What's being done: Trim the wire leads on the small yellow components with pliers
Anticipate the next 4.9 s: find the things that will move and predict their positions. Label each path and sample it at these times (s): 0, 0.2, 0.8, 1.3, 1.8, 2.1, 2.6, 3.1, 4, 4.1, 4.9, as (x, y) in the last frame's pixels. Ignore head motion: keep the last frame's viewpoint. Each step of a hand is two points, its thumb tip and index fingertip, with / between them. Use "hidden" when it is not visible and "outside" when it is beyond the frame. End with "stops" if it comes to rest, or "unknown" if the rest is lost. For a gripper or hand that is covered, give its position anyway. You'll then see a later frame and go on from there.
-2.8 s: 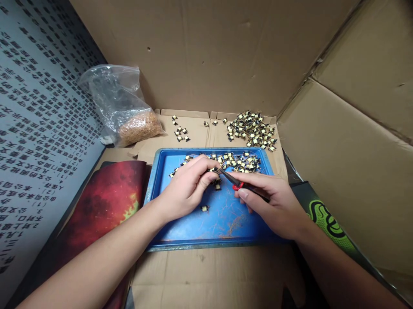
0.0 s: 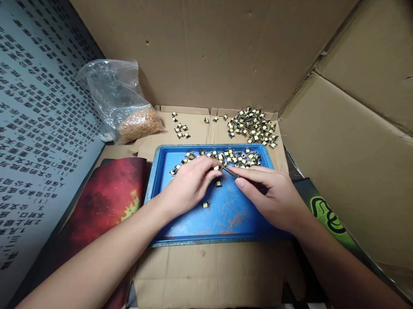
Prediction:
red-handled needle-nose pliers: (241, 179) (242, 181) (244, 180) (243, 180) (244, 180) (242, 180) (246, 183) (241, 179) (244, 186) (244, 186) (257, 177)
small yellow component with wire leads: (217, 168) (218, 171) (222, 171) (218, 167) (219, 168) (219, 169) (224, 177) (216, 167) (224, 179) (224, 179) (222, 171)
left hand: (222, 172)/(221, 173) (223, 175)/(222, 181) (224, 173)/(223, 183) (223, 170)/(222, 178) (222, 172)/(222, 178) (223, 175)/(222, 172) (227, 178)/(220, 190) (221, 169)/(219, 178) (228, 180)/(220, 192) (229, 179)/(223, 189) (228, 177)/(233, 173)
right hand: (238, 180)/(226, 169) (239, 184)/(225, 174) (242, 181)/(227, 170) (241, 181)/(228, 170) (242, 181)/(229, 171) (240, 181)/(228, 171) (243, 185)/(226, 175) (240, 180)/(227, 169) (242, 187)/(224, 179) (241, 187)/(224, 179) (237, 180)/(228, 166)

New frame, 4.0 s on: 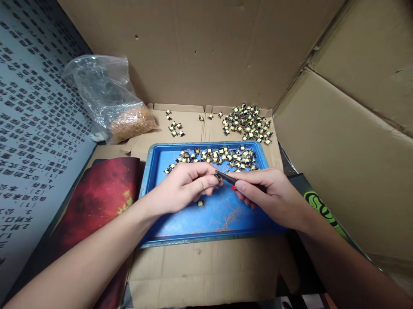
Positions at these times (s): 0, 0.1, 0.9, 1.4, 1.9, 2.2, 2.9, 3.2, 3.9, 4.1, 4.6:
red-handled needle-nose pliers: (237, 184) (238, 184) (250, 175) (244, 183) (247, 181) (248, 178) (237, 173) (237, 174) (247, 168) (239, 175) (237, 178)
small yellow component with wire leads: (217, 177) (217, 177) (215, 170) (216, 169) (219, 173) (218, 173) (207, 159) (208, 161) (209, 167) (207, 159) (212, 167)
left hand: (221, 178)/(214, 191) (222, 177)/(217, 187) (221, 175)/(226, 171) (221, 176)/(221, 180) (222, 191)/(229, 165) (220, 183)/(224, 173) (216, 167)/(208, 159) (218, 168)/(209, 160) (217, 171)/(207, 166) (215, 166)/(204, 160) (219, 174)/(210, 169)
right hand: (235, 184)/(218, 177) (234, 185)/(217, 177) (231, 178)/(222, 164) (222, 177)/(224, 181) (228, 177)/(230, 183) (229, 180)/(230, 177) (231, 179)/(223, 159) (232, 179)/(222, 159) (238, 172)/(229, 157) (234, 179)/(224, 161) (233, 182)/(222, 164)

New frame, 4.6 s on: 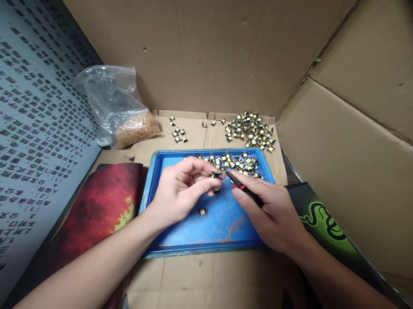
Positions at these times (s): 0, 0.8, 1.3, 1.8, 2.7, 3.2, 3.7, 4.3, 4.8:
red-handled needle-nose pliers: (241, 187) (241, 189) (245, 182) (230, 207) (228, 204) stops
small yellow component with wire leads: (216, 175) (216, 177) (216, 184) (208, 169) hidden hidden hidden hidden hidden
small yellow component with wire leads: (203, 211) (203, 211) (203, 211) (203, 211) (203, 211) (202, 213) (223, 193) (221, 182) (219, 182)
left hand: (223, 182)/(214, 177) (222, 186)/(215, 178) (218, 189)/(218, 182) (209, 177)/(208, 167) (188, 152)/(189, 133) (200, 216)/(197, 214) (218, 200)/(225, 195) (220, 190)/(221, 176) (220, 185)/(217, 178)
right hand: (237, 190)/(226, 172) (233, 195)/(222, 175) (236, 184)/(226, 171) (231, 209)/(215, 202) (225, 208)/(215, 197) (224, 206)/(219, 199) (224, 197)/(218, 187) (227, 184)/(220, 179) (220, 183)/(218, 183)

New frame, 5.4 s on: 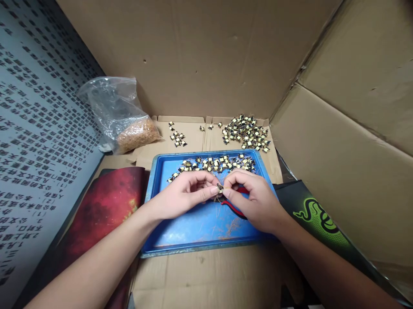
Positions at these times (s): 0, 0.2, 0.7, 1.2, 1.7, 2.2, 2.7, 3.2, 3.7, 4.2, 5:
left hand: (222, 191)/(221, 193) (226, 197)/(219, 194) (217, 201)/(214, 199) (224, 195)/(217, 198) (224, 196)/(219, 199) (219, 187)/(216, 188) (212, 196)/(213, 195) (224, 203)/(221, 195) (223, 194)/(220, 206) (220, 191)/(221, 208) (223, 195)/(218, 207)
right hand: (226, 190)/(228, 197) (225, 192)/(228, 198) (226, 193)/(228, 199) (230, 191)/(225, 190) (230, 187)/(225, 190) (239, 188)/(237, 199) (223, 195)/(218, 187) (222, 191)/(223, 193) (225, 188)/(227, 199) (223, 193)/(222, 194) (223, 194)/(226, 197)

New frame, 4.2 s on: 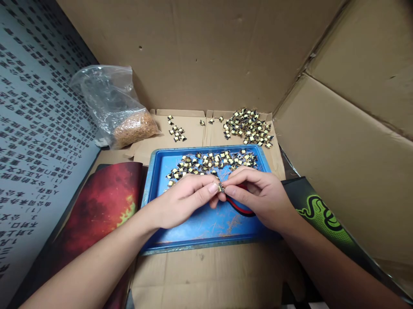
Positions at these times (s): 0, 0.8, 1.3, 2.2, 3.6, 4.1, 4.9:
small yellow component with wire leads: (220, 187) (222, 190) (222, 191) (224, 191) (219, 195) (222, 196) (222, 193)
left hand: (222, 187)/(222, 205) (224, 192)/(218, 204) (226, 196)/(219, 206) (229, 197)/(224, 206) (220, 202)/(209, 207) (226, 197)/(213, 208) (225, 194)/(220, 204)
right hand: (224, 189)/(224, 191) (225, 190)/(227, 194) (225, 192)/(227, 197) (228, 186)/(229, 190) (222, 194)/(225, 199) (225, 192)/(230, 201) (227, 191)/(229, 197)

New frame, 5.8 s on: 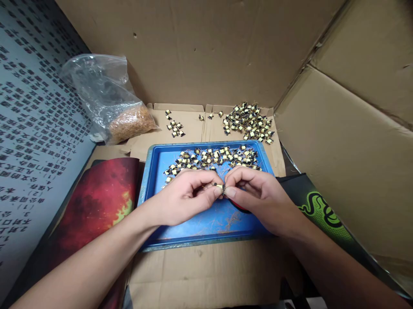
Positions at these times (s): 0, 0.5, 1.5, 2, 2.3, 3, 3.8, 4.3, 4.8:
red-handled needle-nose pliers: (233, 201) (233, 201) (233, 201) (226, 193) (242, 183) (230, 177) (232, 180) (236, 183) (235, 178)
small yellow component with wire leads: (221, 187) (221, 188) (224, 193) (206, 167) (199, 161) (204, 165) (208, 168) (211, 171) (209, 166)
left hand: (225, 192)/(218, 203) (226, 191)/(219, 202) (227, 198)/(221, 207) (209, 166)/(206, 185) (201, 163)/(209, 166) (207, 168)/(215, 170) (213, 171)/(216, 178) (215, 171)/(214, 187) (212, 168)/(216, 177)
right hand: (225, 189)/(229, 194) (224, 186)/(228, 191) (226, 187)/(232, 195) (229, 200)/(228, 193) (241, 192)/(240, 183) (233, 184)/(221, 172) (232, 183)/(220, 173) (235, 183)/(226, 195) (236, 182)/(223, 171)

